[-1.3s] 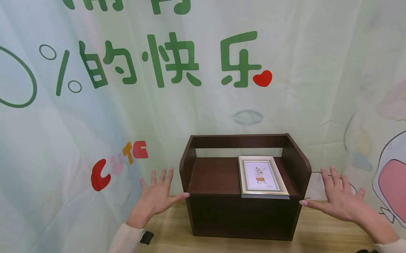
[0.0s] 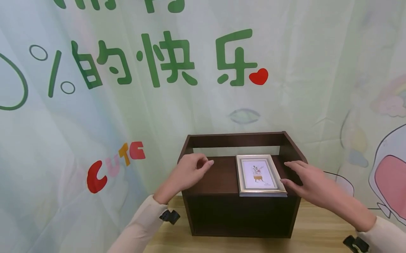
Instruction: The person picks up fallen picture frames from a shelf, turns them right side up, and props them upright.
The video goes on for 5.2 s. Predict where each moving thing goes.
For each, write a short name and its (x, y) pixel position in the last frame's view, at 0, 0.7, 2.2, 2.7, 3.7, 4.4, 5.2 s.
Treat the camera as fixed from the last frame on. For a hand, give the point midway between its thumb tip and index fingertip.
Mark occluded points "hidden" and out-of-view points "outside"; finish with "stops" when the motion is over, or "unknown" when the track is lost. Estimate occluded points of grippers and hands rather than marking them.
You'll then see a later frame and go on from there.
silver picture frame with plant drawing: (259, 175) (259, 175) (258, 171) (257, 165) (257, 158) stops
left hand: (204, 166) (226, 159) (233, 157) (232, 148) (229, 139) (228, 147) (228, 157)
right hand: (273, 172) (260, 174) (267, 173) (267, 166) (269, 161) stops

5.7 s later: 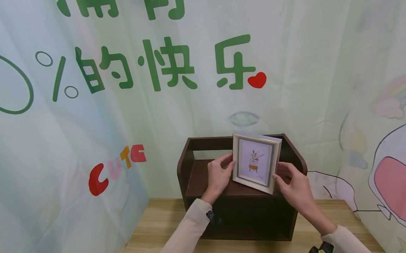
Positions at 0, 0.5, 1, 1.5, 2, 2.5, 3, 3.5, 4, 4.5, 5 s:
silver picture frame with plant drawing: (255, 162) (248, 164) (245, 165) (246, 166) (246, 166) (247, 166) (247, 167) (251, 167) (263, 168) stops
left hand: (226, 156) (226, 154) (230, 152) (225, 151) (234, 147) (243, 154) (243, 154) (251, 153) (271, 154) (276, 155) (270, 148)
right hand: (265, 169) (252, 178) (241, 180) (240, 180) (240, 180) (249, 173) (241, 173) (249, 172) (262, 176) stops

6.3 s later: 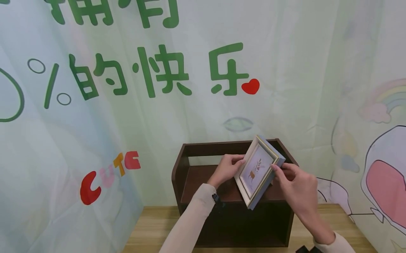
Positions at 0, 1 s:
left hand: (238, 157) (228, 164)
right hand: (266, 167) (270, 147)

